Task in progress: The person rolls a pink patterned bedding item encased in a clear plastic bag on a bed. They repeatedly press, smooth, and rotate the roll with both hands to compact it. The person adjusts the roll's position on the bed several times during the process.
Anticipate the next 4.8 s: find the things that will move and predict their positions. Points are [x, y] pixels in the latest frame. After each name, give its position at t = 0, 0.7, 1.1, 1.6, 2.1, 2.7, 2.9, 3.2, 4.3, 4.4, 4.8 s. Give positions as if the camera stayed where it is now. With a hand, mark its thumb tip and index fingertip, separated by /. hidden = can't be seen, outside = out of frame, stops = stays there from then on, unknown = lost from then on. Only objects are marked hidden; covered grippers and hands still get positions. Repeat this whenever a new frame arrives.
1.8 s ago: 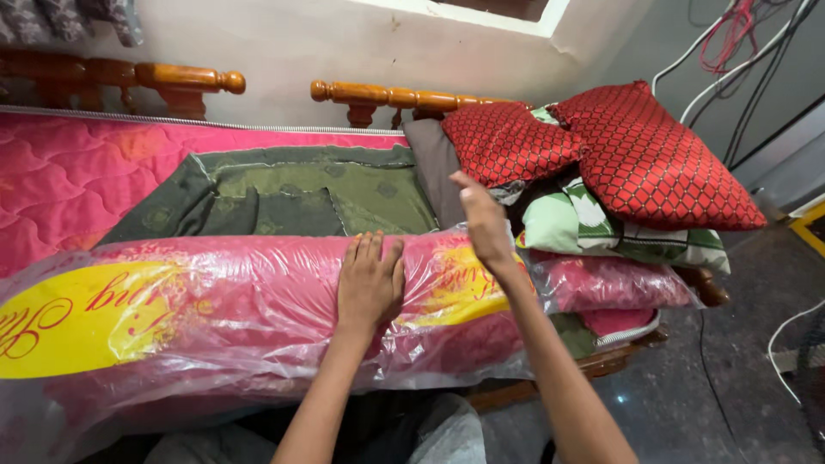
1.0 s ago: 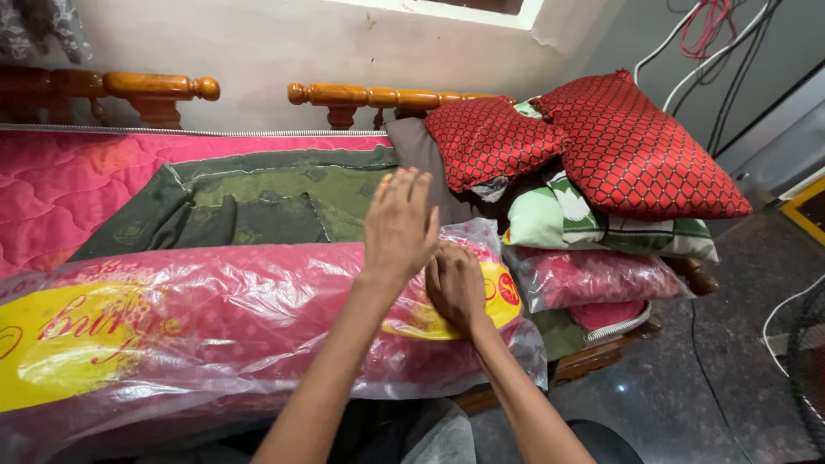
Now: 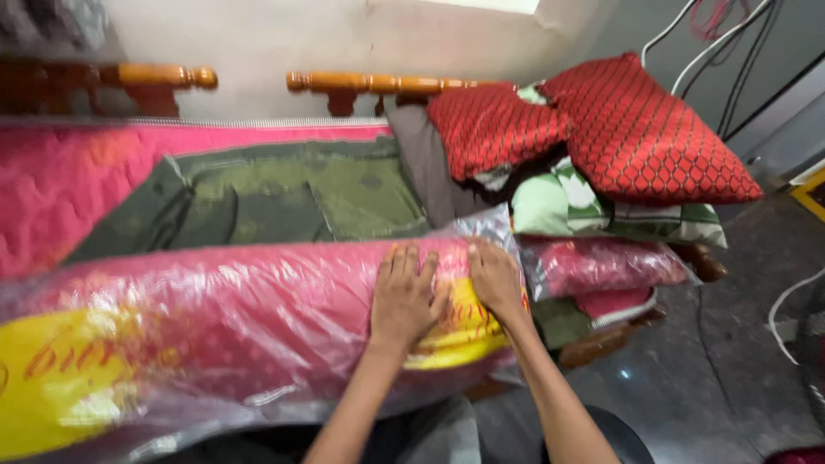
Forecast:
pink bolster roll in clear plastic bag: [258, 329] [285, 332] [282, 329] [274, 305] [260, 306] [236, 310] [243, 300] [240, 306] [241, 308] [246, 309] [248, 306]
left hand: [446, 289]/[431, 256] [55, 312]/[20, 320] outside [4, 322]/[11, 311] outside/[11, 336] [404, 223]/[388, 176] [423, 240]/[415, 207] [417, 251]/[405, 219] [366, 256]/[350, 224] [367, 253]/[350, 221] [349, 243]/[351, 226]
right hand: [474, 247]/[467, 238] [486, 255]/[528, 257] [515, 256]/[504, 253] [509, 259]/[504, 242] [475, 218]/[485, 185] [445, 246]/[448, 222] [447, 250]/[450, 225] [459, 224]/[458, 195] [433, 242]/[434, 220] [432, 233]/[433, 212] [365, 249]/[364, 221]

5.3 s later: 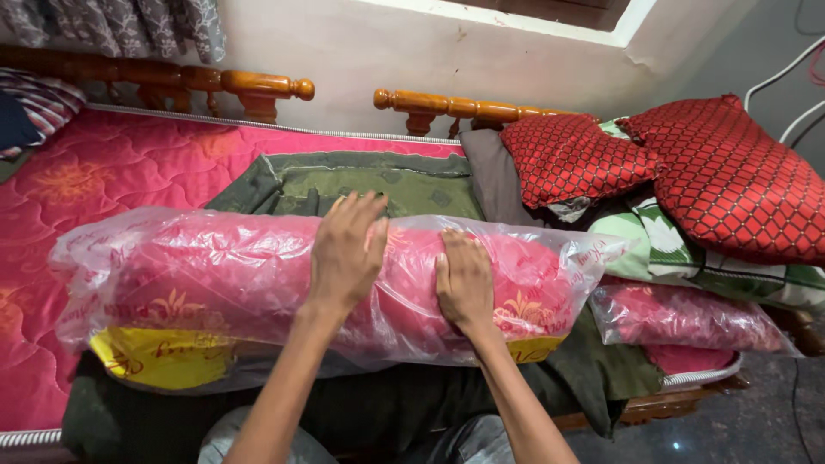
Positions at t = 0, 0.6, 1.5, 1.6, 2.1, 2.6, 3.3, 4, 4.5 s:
pink bolster roll in clear plastic bag: [335, 294] [335, 295] [345, 303] [342, 299] [349, 300] [347, 301] [352, 302] [358, 310] [362, 302]
left hand: [383, 225]/[381, 198] [377, 254]/[368, 228] [294, 248]/[282, 222] [294, 250]/[282, 224] [296, 249]/[281, 219] [317, 259]/[309, 227] [252, 258]/[248, 220] [216, 254]/[212, 234] [206, 256]/[198, 231]
right hand: [441, 257]/[445, 232] [390, 231]/[396, 197] [391, 249]/[395, 224] [400, 228]/[401, 199] [331, 266]/[337, 235] [332, 265]/[342, 233] [324, 226]/[316, 204] [253, 265]/[267, 223] [219, 271]/[230, 235]

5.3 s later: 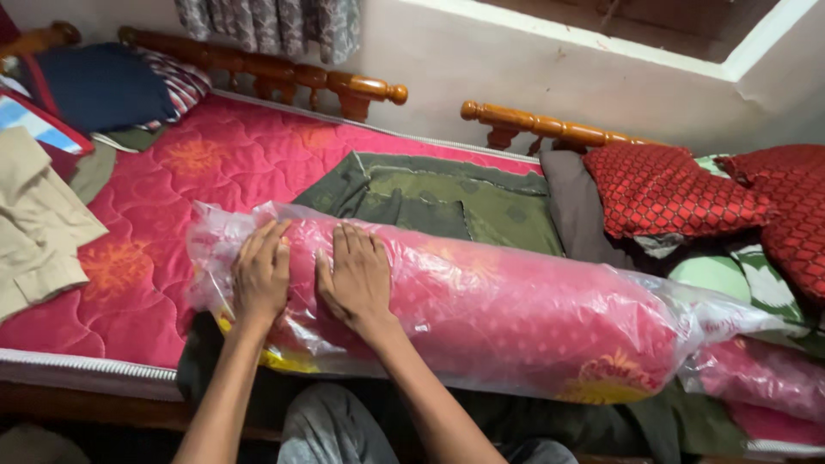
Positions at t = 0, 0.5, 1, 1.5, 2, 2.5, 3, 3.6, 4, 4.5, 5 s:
pink bolster roll in clear plastic bag: [445, 312] [451, 314] [448, 314] [446, 312] [440, 314] [430, 308] [424, 313] [429, 317] [432, 319] [420, 322] [419, 326]
left hand: [279, 241]/[283, 221] [278, 247]/[278, 226] [330, 215]/[324, 184] [355, 258]/[352, 233] [370, 248]/[365, 224] [403, 267]/[396, 244] [408, 270]/[398, 244] [465, 259]/[463, 238] [464, 272]/[452, 253] [473, 265]/[464, 248] [498, 296]/[489, 271]
right hand: [319, 255]/[337, 227] [319, 267]/[336, 230] [340, 254]/[345, 229] [451, 217]/[428, 193] [396, 272]/[404, 241] [448, 242]/[429, 218] [451, 274]/[461, 251] [462, 277]/[467, 257] [605, 233]/[569, 211] [499, 295]/[506, 271] [507, 304]/[510, 278]

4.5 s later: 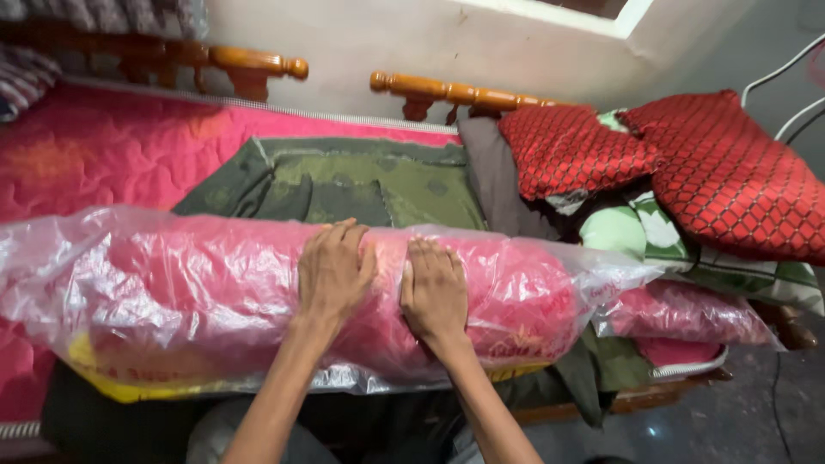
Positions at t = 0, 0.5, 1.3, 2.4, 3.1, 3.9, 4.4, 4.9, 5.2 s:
pink bolster roll in clear plastic bag: [325, 307] [324, 311] [309, 324] [312, 333] [347, 321] [333, 318] [324, 326] [330, 334] [318, 284]
left hand: [374, 238]/[364, 221] [404, 267]/[393, 242] [415, 278]/[403, 248] [459, 297]/[444, 262] [498, 312]/[490, 272] [493, 317]/[486, 281] [134, 259]/[145, 276] [90, 271]/[103, 279] [62, 271]/[80, 275]
right hand: [407, 265]/[413, 239] [415, 273]/[417, 246] [444, 278]/[451, 252] [496, 285]/[497, 257] [523, 268]/[513, 255] [544, 273]/[547, 258] [551, 283]/[581, 288] [581, 295]/[550, 296] [616, 286]/[580, 276]

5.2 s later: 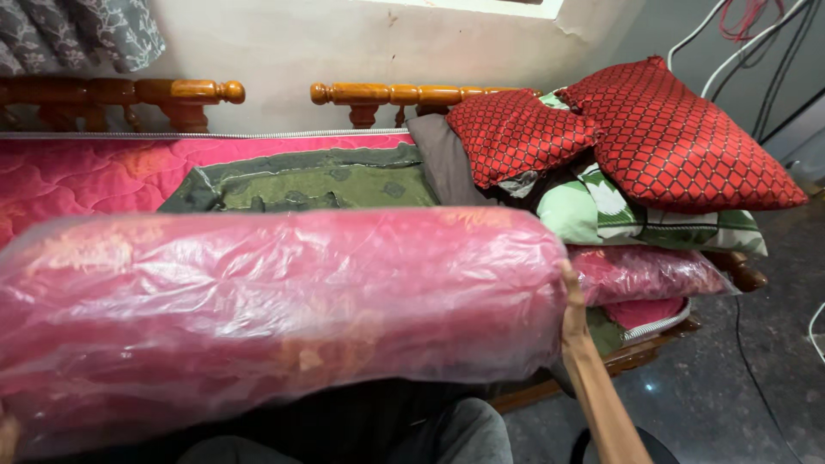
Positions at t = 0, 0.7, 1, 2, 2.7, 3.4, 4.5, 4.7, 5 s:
pink bolster roll in clear plastic bag: [277, 309] [313, 305] [312, 309] [301, 306] [301, 307] [300, 310] [313, 306] stops
left hand: [1, 338]/[24, 338] [81, 323]/[78, 338] [84, 319]/[70, 333] [431, 264]/[421, 233] [441, 246]/[428, 204] [414, 265]/[405, 235] [337, 258]/[323, 231] stops
right hand: [570, 267]/[539, 262] [547, 221]/[557, 200] [478, 239]/[479, 220] [484, 215]/[486, 186] [462, 250]/[466, 226] [433, 221]/[436, 190] [442, 222]/[446, 193] [395, 226]/[401, 191] [371, 254]/[379, 226]

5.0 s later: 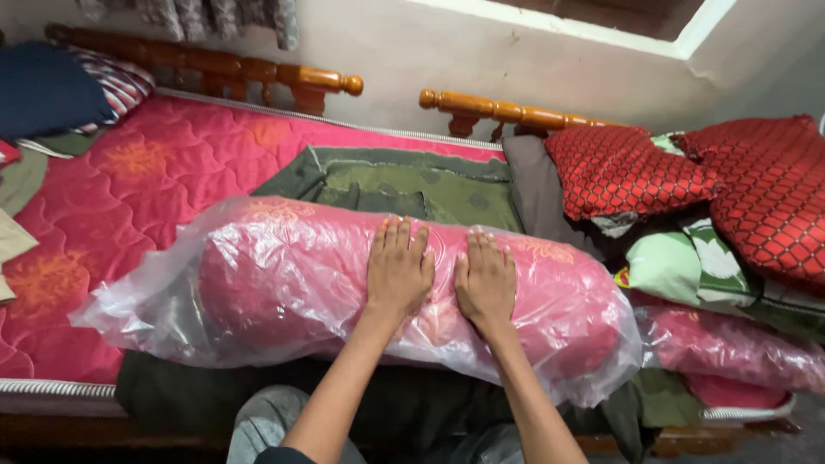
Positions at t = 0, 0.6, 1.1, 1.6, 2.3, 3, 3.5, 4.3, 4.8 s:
pink bolster roll in clear plastic bag: [402, 291] [407, 294] [417, 297] [427, 294] [425, 300] [426, 297] [419, 300] [417, 311] [417, 313]
left hand: [432, 252]/[421, 224] [390, 247]/[379, 220] [393, 253]/[379, 225] [400, 244]/[383, 214] [347, 244]/[330, 215] [321, 222]/[309, 204] [273, 234]/[260, 209] [261, 252]/[245, 224] [257, 235]/[260, 220]
right hand: [461, 258]/[472, 233] [460, 259]/[471, 234] [430, 216]/[446, 184] [409, 250]/[422, 224] [416, 235]/[435, 202] [357, 248]/[364, 221] [355, 239]/[365, 216] [283, 266]/[297, 228] [281, 272]/[297, 231]

